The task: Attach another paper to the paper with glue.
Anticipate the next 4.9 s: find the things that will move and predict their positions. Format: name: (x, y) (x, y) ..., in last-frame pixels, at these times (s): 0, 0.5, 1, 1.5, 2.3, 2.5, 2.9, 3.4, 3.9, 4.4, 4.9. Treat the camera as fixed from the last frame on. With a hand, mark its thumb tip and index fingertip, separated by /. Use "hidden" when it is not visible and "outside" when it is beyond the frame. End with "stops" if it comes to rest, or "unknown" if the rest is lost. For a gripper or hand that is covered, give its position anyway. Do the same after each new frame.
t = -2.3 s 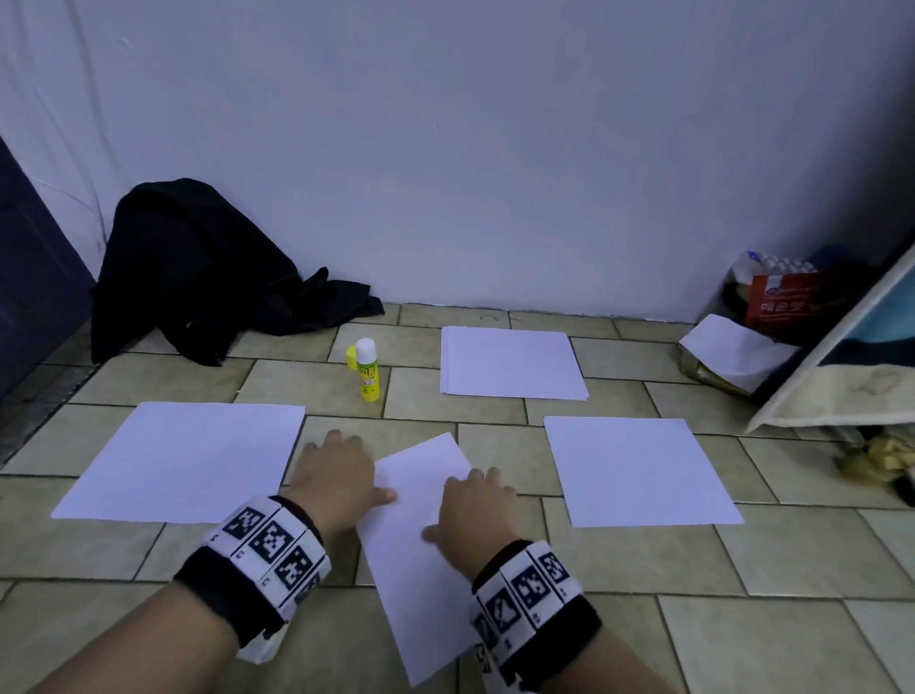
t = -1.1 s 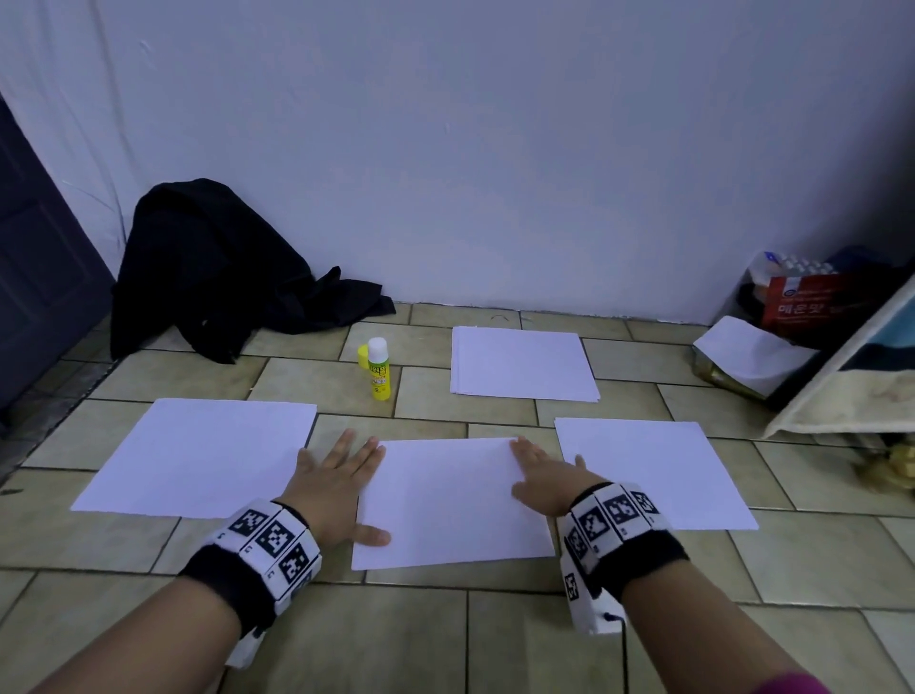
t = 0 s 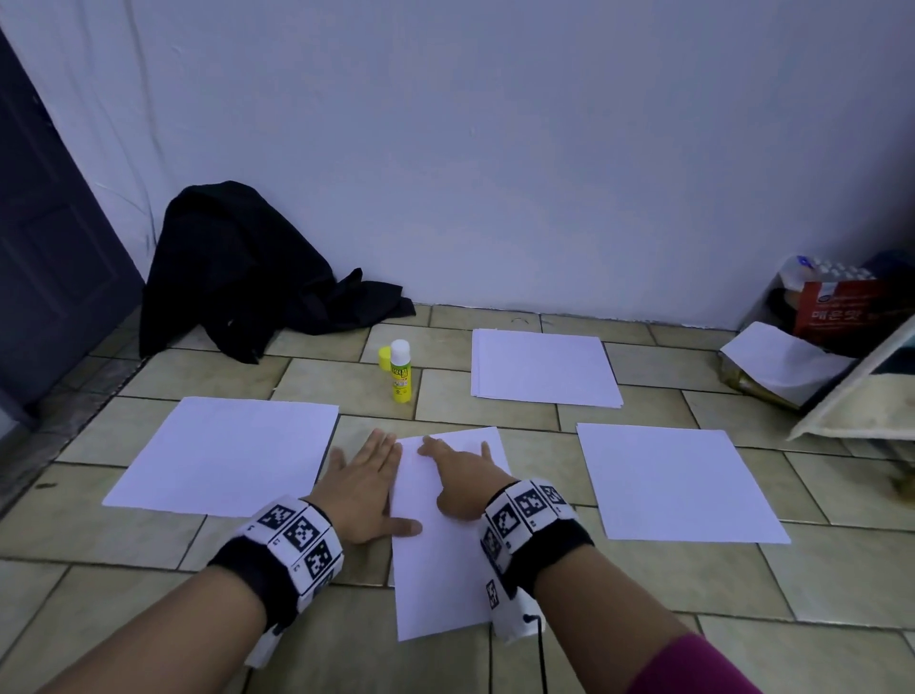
white paper sheet: (446, 527) (457, 529) (458, 501) (463, 502) (501, 473) (539, 418) (555, 352) (543, 362) stops
left hand: (418, 526)/(396, 439) (427, 526)/(387, 467) (395, 543)/(397, 440) (391, 549)/(401, 443) (395, 544)/(401, 443) (395, 546)/(401, 441) (394, 542)/(401, 431) stops
right hand: (450, 491)/(423, 441) (465, 498)/(493, 445) (460, 498)/(454, 440) (513, 529)/(545, 436) (570, 485)/(551, 469) (610, 443)/(593, 422) (616, 370)/(598, 354) (604, 373)/(586, 366) (602, 378)/(582, 373) (572, 358)/(576, 360) (554, 569)/(596, 453)

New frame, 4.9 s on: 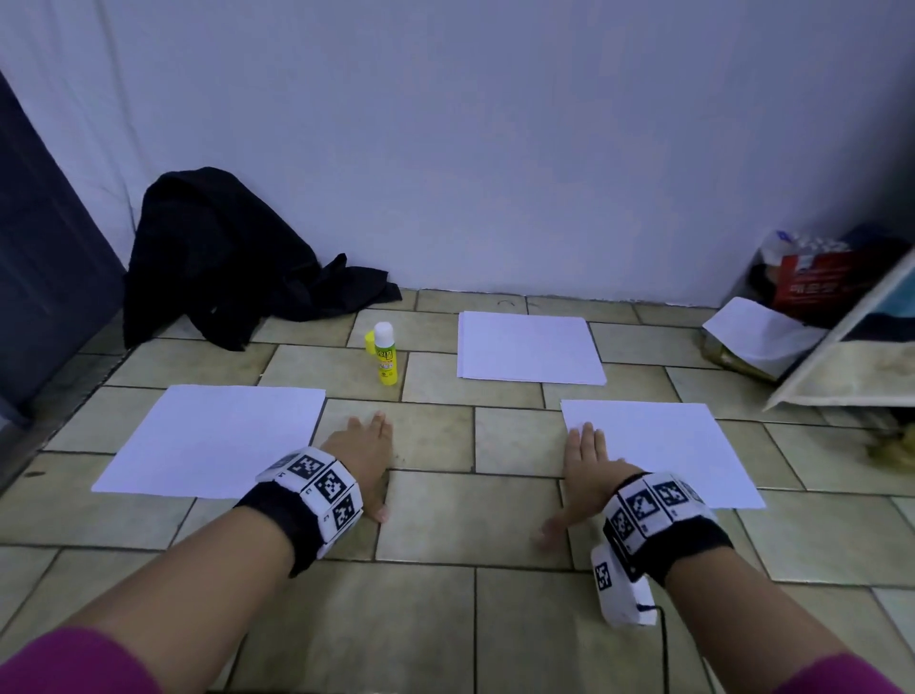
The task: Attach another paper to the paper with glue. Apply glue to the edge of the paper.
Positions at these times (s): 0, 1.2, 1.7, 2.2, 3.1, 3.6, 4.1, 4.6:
white paper sheet: (214, 439) (236, 423) (410, 463) (426, 470) (429, 468) stops
yellow glue stick: (386, 353) (386, 353) (386, 353) (386, 353) (456, 353) (515, 377) (508, 400) (518, 460)
left hand: (382, 514)/(386, 413) (241, 415)/(284, 369) (491, 495)/(454, 471) (444, 519)/(459, 453) (447, 518)/(459, 452) (462, 508)/(464, 440) (463, 509)/(463, 439) (449, 495)/(462, 439)
right hand: (538, 540)/(579, 429) (543, 548)/(576, 426) (536, 522)/(576, 424) (458, 365)/(470, 358) (459, 339)/(465, 357) (508, 383)/(515, 363) (503, 413)/(506, 395) (515, 473)/(511, 451)

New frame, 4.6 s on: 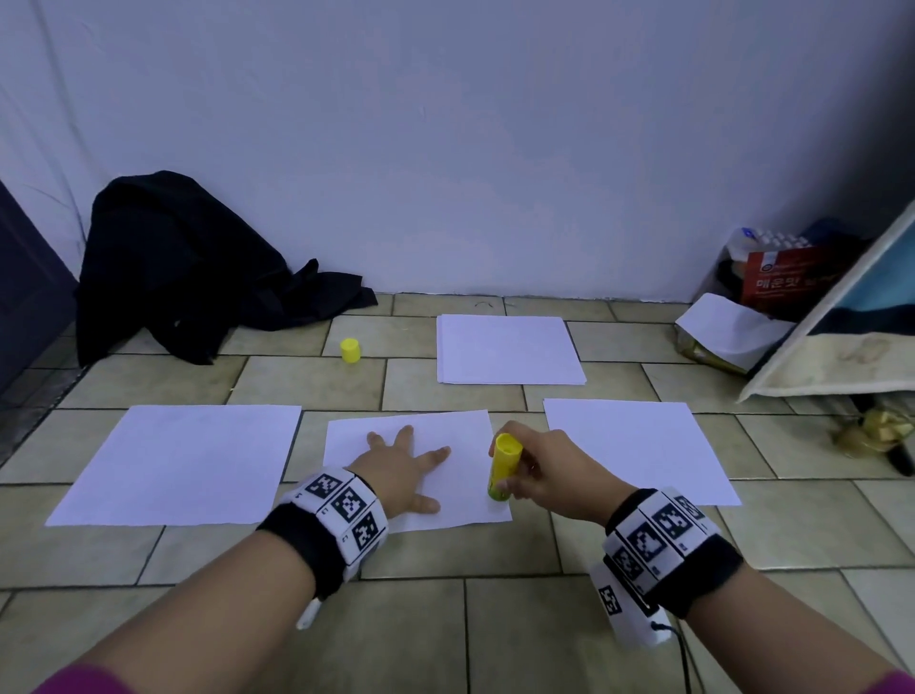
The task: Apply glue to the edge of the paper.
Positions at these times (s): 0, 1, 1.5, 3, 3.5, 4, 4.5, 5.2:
white paper sheet: (415, 471) (423, 492) (421, 483) (413, 480) (396, 483) (397, 483) (393, 493) (416, 495)
yellow glue stick: (503, 467) (476, 383) (436, 373) (512, 386) (451, 381) (482, 433) (520, 399) (421, 383)
left hand: (435, 505)/(445, 446) (417, 526)/(412, 448) (422, 514)/(411, 430) (413, 491)/(441, 451) (416, 487)/(423, 429) (418, 488)/(424, 430) (403, 484)/(410, 442) (433, 490)/(399, 458)
right hand: (500, 480)/(496, 458) (468, 380)/(483, 375) (434, 383)/(430, 367) (507, 386)/(513, 382) (446, 384)/(455, 381) (480, 437)/(487, 436) (511, 398)/(524, 399) (420, 388)/(426, 376)

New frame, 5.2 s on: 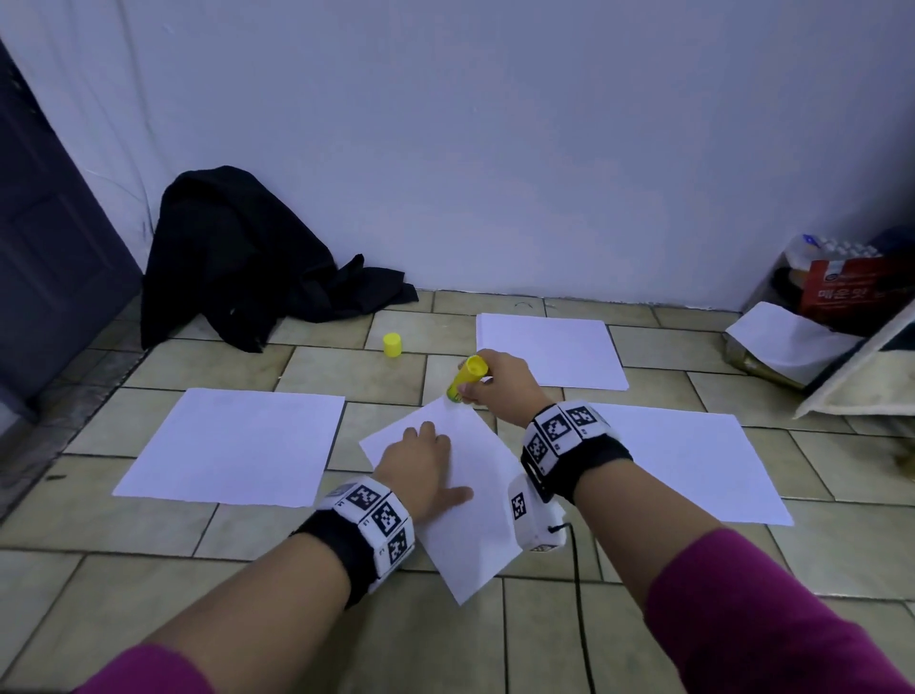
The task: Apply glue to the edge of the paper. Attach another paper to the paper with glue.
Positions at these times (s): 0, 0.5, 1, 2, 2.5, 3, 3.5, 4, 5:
white paper sheet: (455, 491) (475, 494) (493, 501) (465, 456) (456, 448) (479, 461) stops
white paper sheet: (686, 461) (686, 461) (686, 461) (686, 461) (686, 461) (686, 461) (684, 460) (681, 461) (534, 453)
yellow glue stick: (465, 381) (507, 431) (564, 468) (437, 350) (411, 353) stops
left hand: (472, 488)/(438, 454) (459, 489)/(435, 447) (434, 482)/(444, 424) (444, 480)/(400, 425) (429, 491)/(404, 420) (410, 499)/(405, 428) (418, 508)/(409, 426) (414, 522)/(409, 427) (431, 523)/(412, 426)
right hand: (462, 386)/(468, 374) (506, 441)/(503, 429) (560, 474)/(559, 460) (427, 362)/(439, 340) (406, 373)/(424, 340) (556, 461)/(579, 395) (614, 506)/(621, 414) (621, 478)/(630, 431) (465, 439)/(475, 422)

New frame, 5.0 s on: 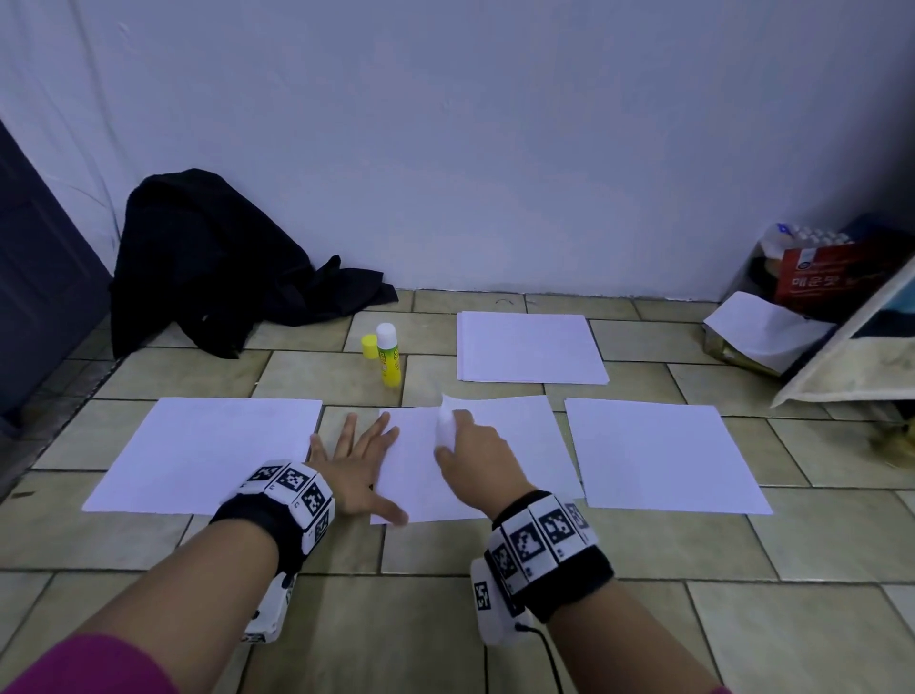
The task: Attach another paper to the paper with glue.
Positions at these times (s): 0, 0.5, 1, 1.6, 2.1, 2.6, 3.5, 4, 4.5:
white paper sheet: (509, 451) (488, 458) (485, 460) (483, 460) (482, 459) (466, 462) stops
left hand: (411, 525)/(392, 427) (407, 524)/(393, 429) (407, 525)/(394, 429) (411, 525)/(394, 428) (411, 525)/(392, 427) (394, 528)/(378, 416) (372, 481)/(379, 422) (381, 502)/(382, 422) (375, 521)/(372, 415)
right hand: (443, 439)/(453, 421) (420, 446)/(432, 428) (414, 446)/(433, 432) (411, 446)/(429, 440) (410, 454)/(429, 446) (402, 476)/(412, 459) (392, 499)/(420, 461) (389, 498)/(419, 457) (405, 478)/(419, 472)

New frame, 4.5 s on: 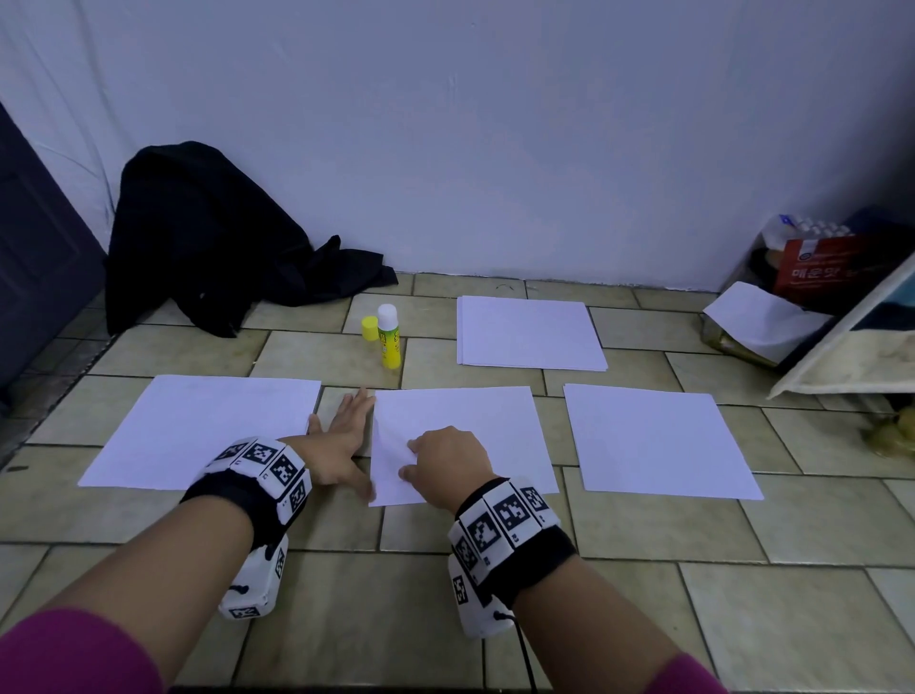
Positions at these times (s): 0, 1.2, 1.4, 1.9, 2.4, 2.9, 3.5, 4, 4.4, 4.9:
white paper sheet: (462, 444) (461, 444) (461, 444) (460, 444) (463, 444) (454, 446) (445, 481) (443, 483) (446, 483) (442, 465)
left hand: (374, 501)/(372, 396) (373, 503)/(371, 398) (372, 501)/(373, 399) (386, 491)/(376, 405) (382, 502)/(382, 404) (376, 498)/(378, 401) (428, 476)/(428, 429) (409, 508)/(384, 407) (407, 505)/(378, 411) (385, 449)/(383, 407)
right hand: (404, 459)/(419, 453) (396, 461)/(421, 460) (385, 464)/(427, 477) (424, 470)/(429, 467) (400, 461)/(395, 412) (472, 456)/(492, 385) (469, 447)/(473, 419) (391, 490)/(388, 407) (423, 442)/(448, 392) (432, 448)/(429, 425)

